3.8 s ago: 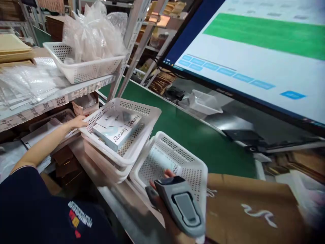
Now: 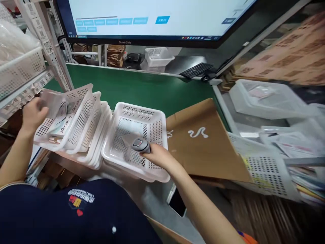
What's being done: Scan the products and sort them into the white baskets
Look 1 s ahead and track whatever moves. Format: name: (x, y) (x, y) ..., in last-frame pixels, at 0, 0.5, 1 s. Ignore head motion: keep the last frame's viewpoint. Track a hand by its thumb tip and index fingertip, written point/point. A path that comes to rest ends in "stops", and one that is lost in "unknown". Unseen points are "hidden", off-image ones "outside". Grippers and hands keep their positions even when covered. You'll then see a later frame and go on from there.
gray handheld barcode scanner: (141, 145) (195, 166) (189, 194)
left hand: (47, 109)/(45, 107) (136, 145)/(137, 137) (144, 139)/(143, 140)
right hand: (142, 153)/(144, 152) (175, 170)/(179, 158) (185, 201)/(180, 190)

